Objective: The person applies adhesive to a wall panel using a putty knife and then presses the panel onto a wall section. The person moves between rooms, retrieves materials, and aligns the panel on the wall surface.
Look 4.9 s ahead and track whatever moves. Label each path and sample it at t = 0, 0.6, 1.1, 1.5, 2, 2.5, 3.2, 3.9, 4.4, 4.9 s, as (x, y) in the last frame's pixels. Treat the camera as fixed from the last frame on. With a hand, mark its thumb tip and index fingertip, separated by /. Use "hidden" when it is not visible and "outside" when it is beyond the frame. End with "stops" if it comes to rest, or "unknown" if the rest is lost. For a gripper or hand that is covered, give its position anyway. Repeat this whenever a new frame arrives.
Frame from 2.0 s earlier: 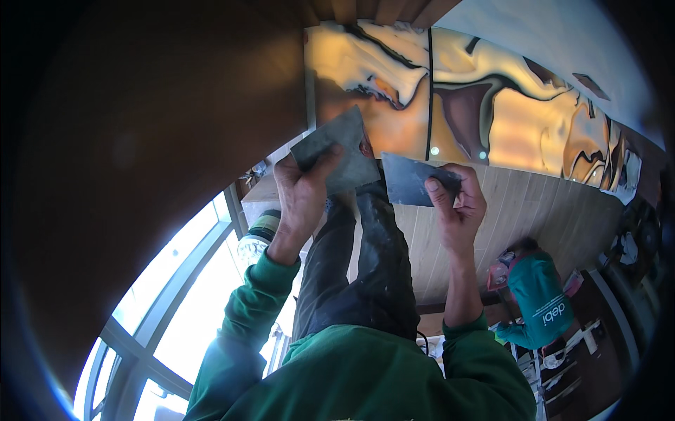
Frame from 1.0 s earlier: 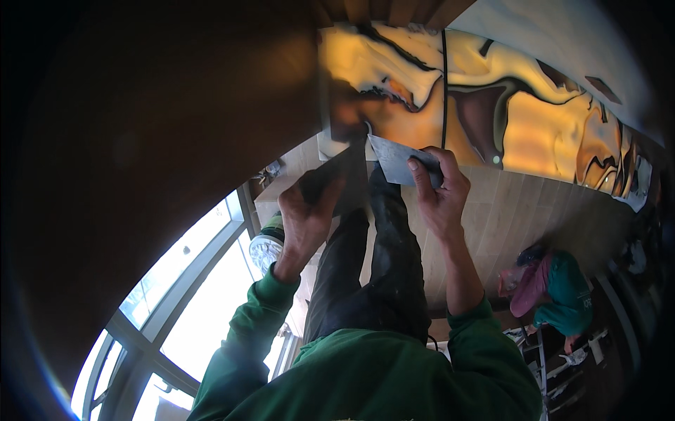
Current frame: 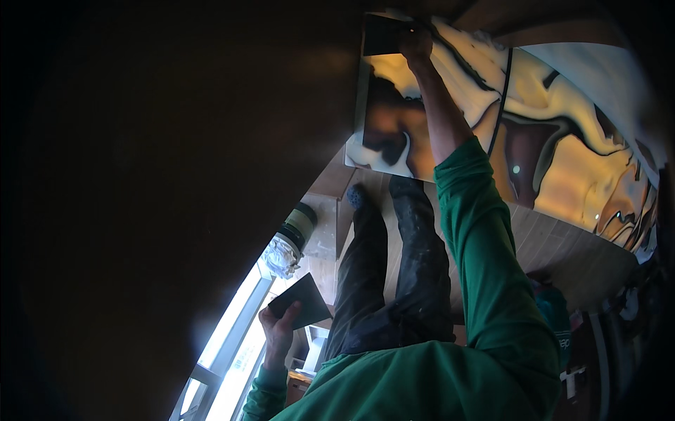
wide metal putty scraper: (301, 302) (298, 298) (299, 299) (300, 296) (401, 196) (415, 197) (393, 207) (353, 238) (306, 298) (307, 296)
metal putty scraper: (385, 35) (382, 33) (379, 33) (389, 35) (443, 202) (457, 230) (463, 231) (458, 197) (397, 49) (384, 34)
left hand: (297, 304)/(299, 298) (295, 301)/(297, 296) (296, 302)/(297, 296) (298, 298)/(300, 294) (392, 191)/(403, 177) (409, 196)/(414, 181) (397, 208)/(388, 183) (353, 241)/(349, 222) (303, 300)/(305, 292) (304, 297)/(305, 291)
right hand: (388, 27)/(398, 26) (389, 25)/(397, 22) (387, 24)/(400, 28) (396, 25)/(409, 26) (438, 182)/(426, 179) (462, 216)/(456, 201) (479, 236)/(491, 234) (471, 196)/(479, 189) (406, 42)/(410, 40) (389, 25)/(399, 22)

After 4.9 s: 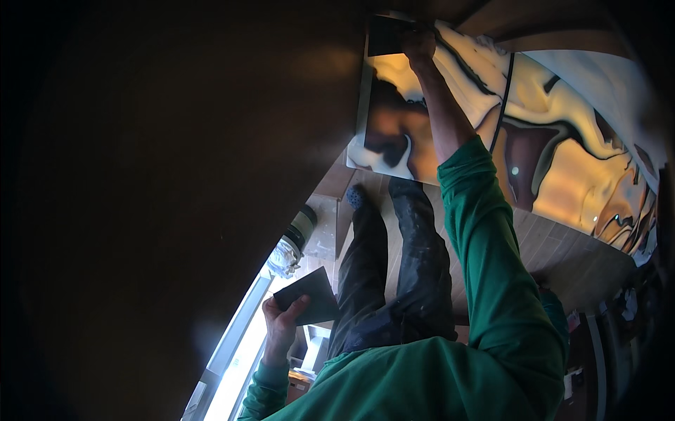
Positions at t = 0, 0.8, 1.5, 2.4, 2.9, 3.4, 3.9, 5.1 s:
wide metal putty scraper: (308, 297) (308, 295) (343, 263) (310, 281) (306, 287) (307, 289) (308, 289) (307, 309)
metal putty scraper: (388, 36) (385, 35) (427, 143) (393, 52) (391, 39) (391, 36) (391, 42) (395, 187)
left hand: (306, 298)/(307, 291) (306, 297)/(307, 291) (333, 257)/(342, 246) (303, 278)/(307, 269) (299, 285)/(301, 278) (301, 287)/(304, 280) (299, 287)/(304, 280) (299, 307)/(302, 290)
right hand: (394, 27)/(403, 24) (395, 26)/(403, 30) (443, 122)/(436, 111) (402, 39)/(411, 41) (399, 27)/(407, 25) (395, 25)/(404, 23) (395, 25)/(404, 24) (410, 181)/(412, 175)

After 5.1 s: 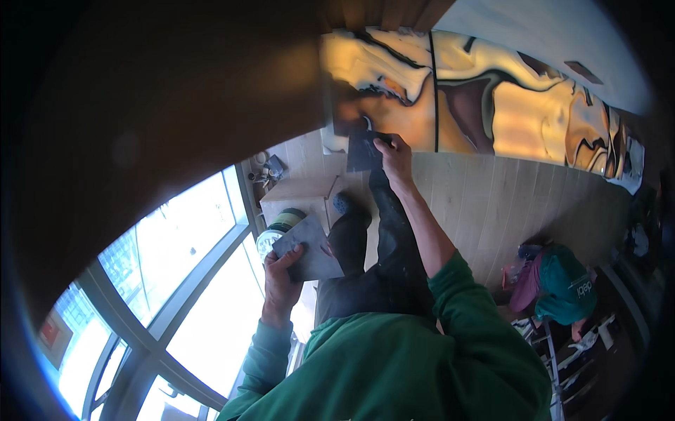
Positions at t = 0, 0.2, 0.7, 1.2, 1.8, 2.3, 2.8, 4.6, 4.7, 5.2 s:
wide metal putty scraper: (307, 250) (294, 269) (328, 290) (383, 309) (419, 359) (340, 378) (300, 348) (328, 287) (326, 286) (324, 279)
metal putty scraper: (365, 149) (356, 140) (397, 286) (419, 340) (463, 387) (412, 372) (401, 351) (332, 79) (334, 78) (336, 70)
left hand: (298, 246)/(300, 234) (283, 266)/(291, 255) (317, 290)/(332, 273) (377, 315)/(382, 290) (419, 361)/(423, 353) (325, 387)/(332, 368) (306, 360)/(303, 335) (326, 292)/(325, 290) (324, 292)/(322, 288) (322, 284)/(319, 280)
right hand: (374, 140)/(376, 137) (363, 135)/(371, 129) (410, 297)/(415, 271) (431, 346)/(435, 332) (468, 388)/(475, 383) (428, 370)/(416, 377) (417, 355)/(419, 335) (342, 70)/(346, 71) (342, 68)/(347, 72) (345, 61)/(349, 67)

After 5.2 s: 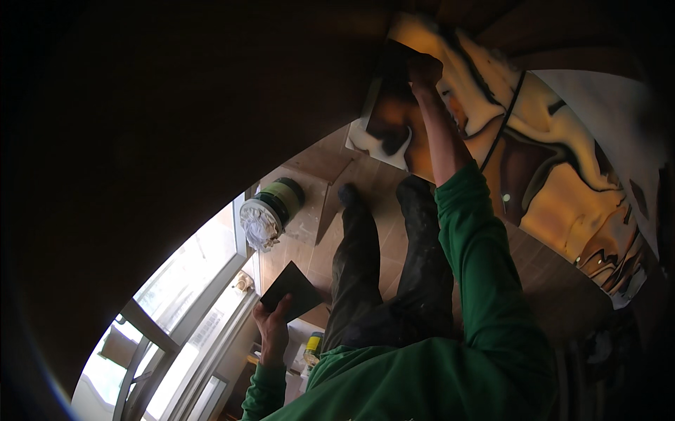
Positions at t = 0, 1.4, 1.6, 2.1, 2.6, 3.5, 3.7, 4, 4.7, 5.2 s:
wide metal putty scraper: (291, 292) (405, 187) (398, 181) (378, 193) (305, 260) (298, 281) (300, 275) (366, 220) (298, 272) (301, 286)
metal putty scraper: (397, 61) (458, 217) (441, 236) (425, 195) (407, 67) (395, 58) (405, 69) (404, 214) (406, 47) (397, 45)
left hand: (288, 297)/(287, 290) (379, 216)/(407, 182) (372, 205)/(396, 175) (383, 201)/(381, 186) (303, 263)/(303, 255) (294, 288)/(294, 282) (297, 282)/(296, 274) (359, 238)/(368, 215) (296, 283)/(294, 269) (302, 300)/(300, 286)
right hand: (411, 56)/(412, 63) (465, 205)/(459, 211) (453, 217)/(454, 205) (436, 218)/(435, 206) (421, 65)/(421, 68) (409, 50)/(414, 57) (419, 62)/(426, 65) (416, 192)/(403, 185) (412, 54)/(404, 45) (394, 54)/(395, 49)

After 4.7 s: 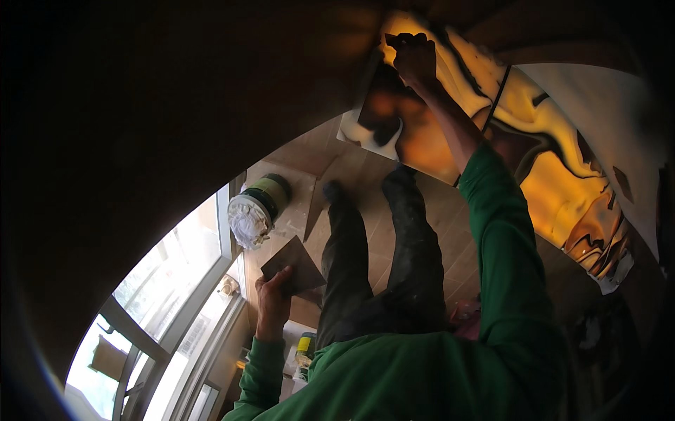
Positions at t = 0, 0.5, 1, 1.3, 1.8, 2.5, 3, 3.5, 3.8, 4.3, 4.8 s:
wide metal putty scraper: (293, 266) (296, 281) (294, 279) (306, 262) (435, 314) (497, 418) (536, 410) (565, 403) (565, 387) (591, 371) (612, 351)
metal putty scraper: (397, 42) (388, 41) (390, 63) (428, 152) (475, 359) (492, 415) (499, 401) (547, 412) (556, 401) (581, 381) (591, 381)
left hand: (292, 278)/(289, 263) (298, 295)/(295, 280) (291, 281)/(293, 276) (301, 269)/(297, 255) (410, 326)/(440, 304) outside/(507, 413) (542, 413)/(544, 406) (560, 404)/(563, 403) (561, 390)/(562, 387) (594, 371)/(588, 371) (615, 351)/(610, 352)
right hand: (402, 48)/(394, 40) (384, 49)/(385, 44) (392, 69)/(394, 69) (439, 150)/(436, 144) (464, 370)/(479, 352) (491, 416)/(494, 414) (502, 406)/(505, 398) (544, 415)/(543, 413) (555, 403)/(554, 402) (580, 384)/(583, 378) (588, 385)/(589, 380)

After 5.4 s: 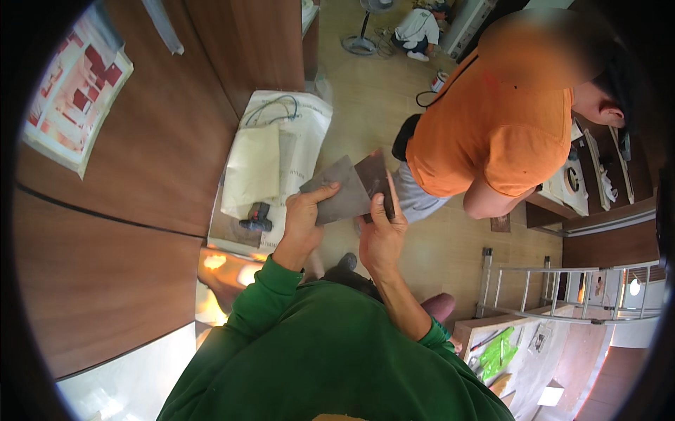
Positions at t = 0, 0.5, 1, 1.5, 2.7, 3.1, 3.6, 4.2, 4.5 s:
wide metal putty scraper: (337, 192) (329, 115) (341, 65) (367, 34) outside outside outside outside outside
metal putty scraper: (378, 185) (380, 168) (411, 106) (430, 63) outside outside outside outside outside
left hand: (333, 184)/(334, 177) (322, 107)/(320, 107) (336, 59)/(337, 63) (359, 24)/(361, 31) outside outside outside outside outside
right hand: (380, 193)/(378, 171) (379, 164)/(374, 158) (414, 104)/(414, 104) (433, 59)/(431, 62) outside outside outside outside outside

